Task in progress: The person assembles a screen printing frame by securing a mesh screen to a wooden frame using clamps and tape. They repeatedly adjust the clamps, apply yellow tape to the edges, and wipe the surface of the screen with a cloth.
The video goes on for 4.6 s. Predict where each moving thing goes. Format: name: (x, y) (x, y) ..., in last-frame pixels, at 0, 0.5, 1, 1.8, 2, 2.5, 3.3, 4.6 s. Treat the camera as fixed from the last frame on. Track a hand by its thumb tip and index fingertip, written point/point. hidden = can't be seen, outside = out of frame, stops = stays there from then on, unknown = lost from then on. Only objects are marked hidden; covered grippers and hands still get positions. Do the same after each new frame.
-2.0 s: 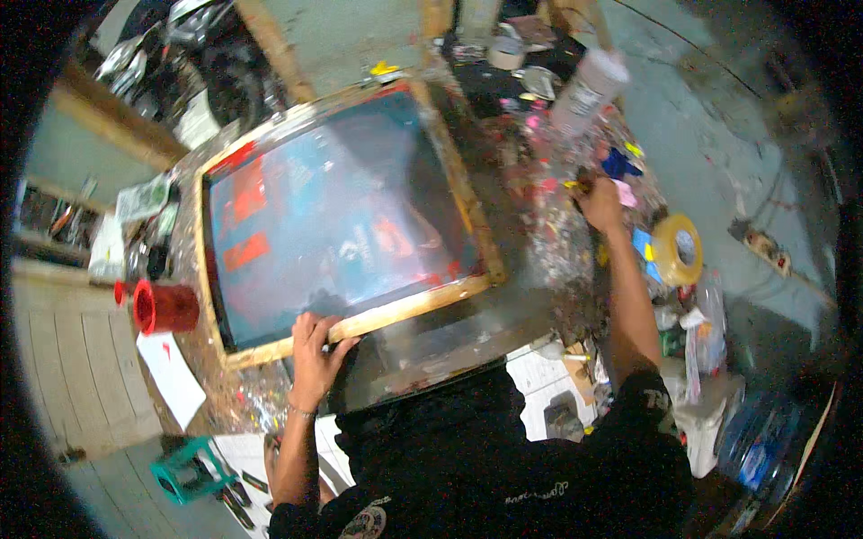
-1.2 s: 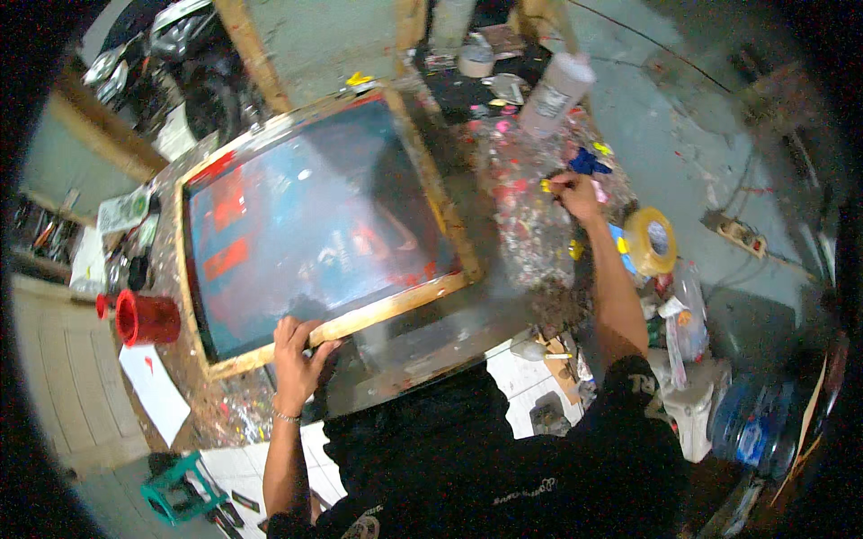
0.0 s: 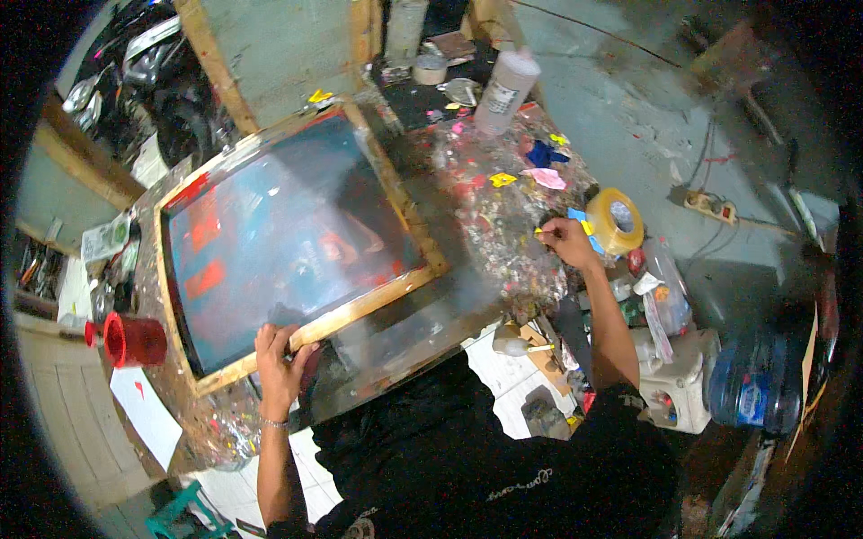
wooden screen printing frame: (294, 243) (271, 240) (265, 231) (283, 244) stops
left hand: (313, 347)/(296, 331) (289, 338)/(270, 316) (271, 327)/(251, 307) (314, 348)/(297, 329) stops
right hand: (541, 236)/(543, 237) (511, 269)/(512, 228) (500, 260)/(498, 217) (513, 259)/(509, 215) (515, 257)/(511, 214) (516, 256)/(511, 213) (521, 260)/(515, 216) (515, 253)/(514, 213)

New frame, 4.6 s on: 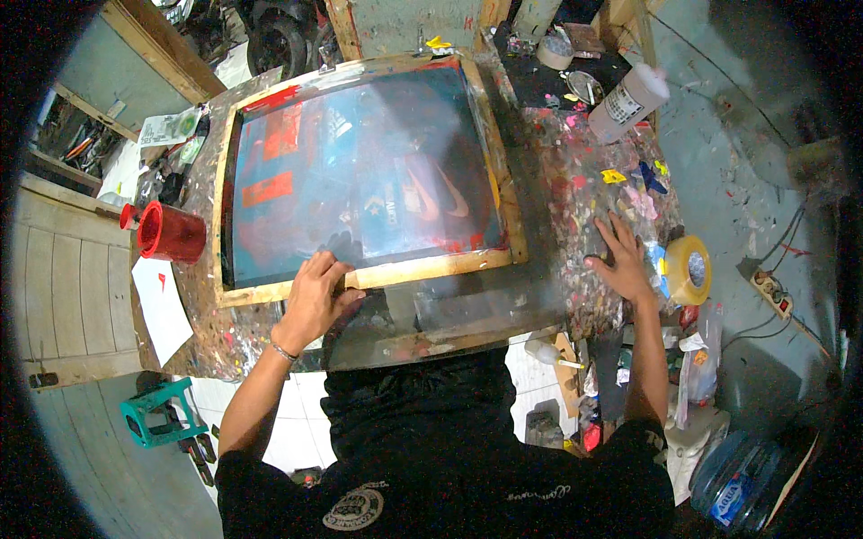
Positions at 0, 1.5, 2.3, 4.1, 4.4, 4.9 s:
left hand: (359, 295)/(347, 273) (359, 294)/(345, 274) (356, 297)/(345, 275) (593, 198)/(599, 173) (591, 202)/(602, 174) (593, 200)/(604, 181)

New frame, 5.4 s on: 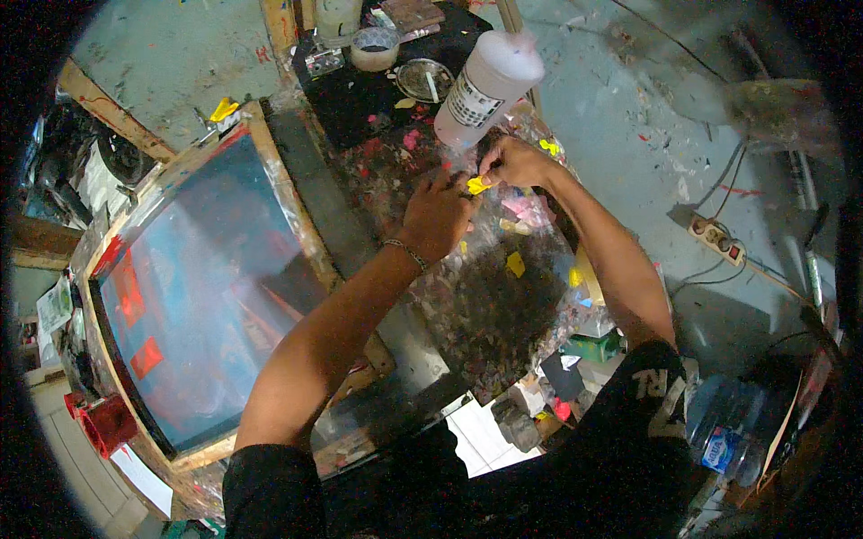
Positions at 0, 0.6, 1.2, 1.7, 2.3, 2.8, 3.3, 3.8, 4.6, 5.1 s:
small yellow tape piece: (515, 264) (515, 264) (519, 266) (514, 269) (529, 316) (516, 322) (543, 304) (535, 279) (544, 268) (537, 272)
left hand: (467, 230)/(477, 199) (470, 219)/(474, 196) (484, 258)/(482, 252) (490, 261)/(488, 254) (513, 312)/(522, 298) (510, 313)/(510, 305) (530, 310)/(528, 286) (529, 337)/(528, 286) stops
right hand: (488, 183)/(483, 175) (487, 174)/(483, 167) (518, 249)/(517, 232) (523, 263)/(527, 249) (528, 295)/(521, 292) (515, 312)/(513, 304) (546, 292)/(542, 286) (538, 263)/(535, 262) (547, 255)/(545, 254) (554, 271)/(549, 246)

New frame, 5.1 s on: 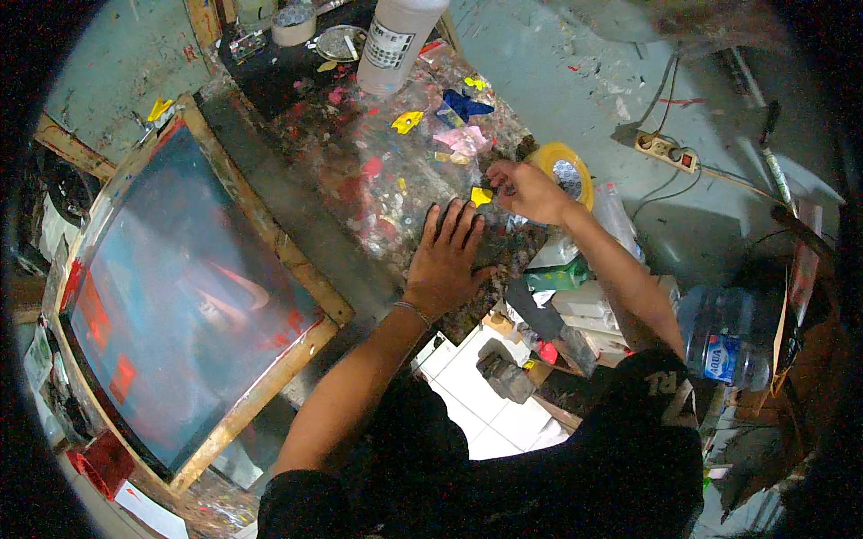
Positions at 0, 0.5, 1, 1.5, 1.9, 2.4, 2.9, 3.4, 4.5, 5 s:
small yellow tape piece: (480, 197) (475, 194) (482, 220) (468, 228) (470, 244) (467, 252) (492, 246) (486, 201) stops
left hand: (495, 267)/(479, 215) (489, 257)/(475, 209) (475, 229)/(475, 214) (462, 233)/(464, 231) (460, 254)/(460, 239) (462, 264)/(467, 251) (466, 270)/(466, 252) (482, 237)/(462, 194) (491, 254)/(478, 212) (489, 254)/(481, 212)
right hand: (500, 197)/(490, 173) (487, 201)/(489, 193) (488, 225)/(484, 217) (479, 247)/(480, 230) (476, 255)/(481, 238) (471, 259)/(473, 247) (495, 249)/(491, 244) (488, 197)/(485, 196) stops

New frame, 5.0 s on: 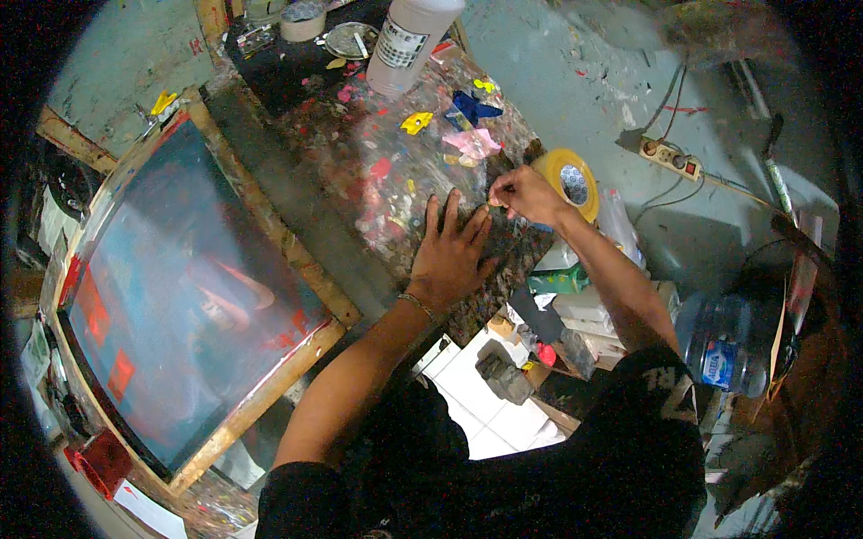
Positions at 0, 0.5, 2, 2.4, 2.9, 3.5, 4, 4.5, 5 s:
left hand: (497, 258)/(490, 216) (499, 259)/(489, 216) (500, 257)/(491, 216) (498, 259)/(491, 215) (497, 258)/(490, 216) (493, 259)/(486, 216) (492, 292)/(487, 250) unknown
right hand: (493, 198)/(495, 203) (502, 196)/(499, 199) (498, 206)/(497, 206) (501, 208)/(503, 210) (503, 206)/(500, 204) (497, 207)/(501, 205) (502, 187)/(501, 181) (500, 312)/(494, 306) (440, 159)/(473, 114)

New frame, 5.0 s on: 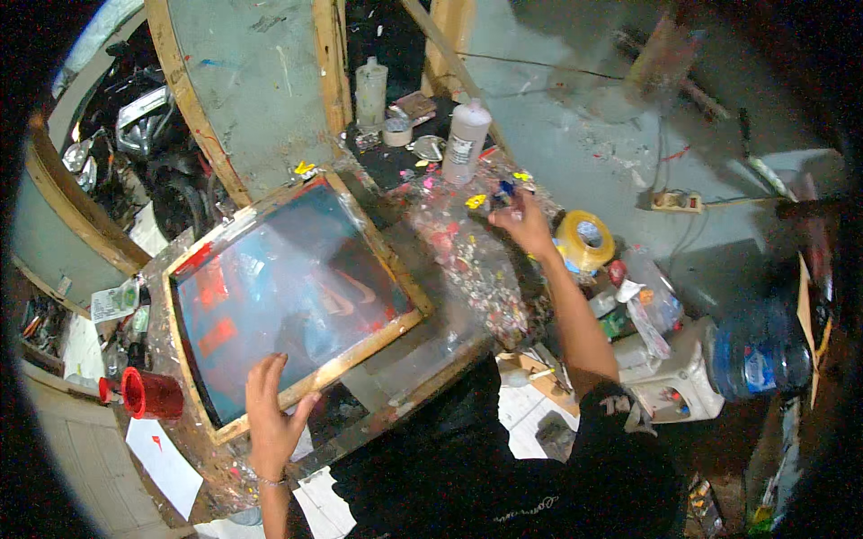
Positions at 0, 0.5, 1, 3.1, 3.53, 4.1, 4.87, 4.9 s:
wooden screen printing frame: (290, 299) (286, 299) (275, 240) hidden (208, 188) (246, 179) stops
translucent plastic bottle with label: (465, 141) (465, 142) (477, 209) (451, 140) (438, 147) stops
small dark blue cloth: (507, 190) (507, 190) (507, 190) (507, 190) (514, 187) (375, 258) (367, 282) (371, 276)
left hand: (312, 406)/(287, 374) (287, 407)/(265, 386) (197, 333)/(180, 310) unknown
right hand: (496, 220)/(516, 192) (459, 141)/(489, 123) (480, 215)/(483, 169) (433, 163)/(463, 131) (516, 196)/(520, 193) (382, 255)/(374, 244) (372, 281)/(362, 275) (372, 277)/(362, 271)

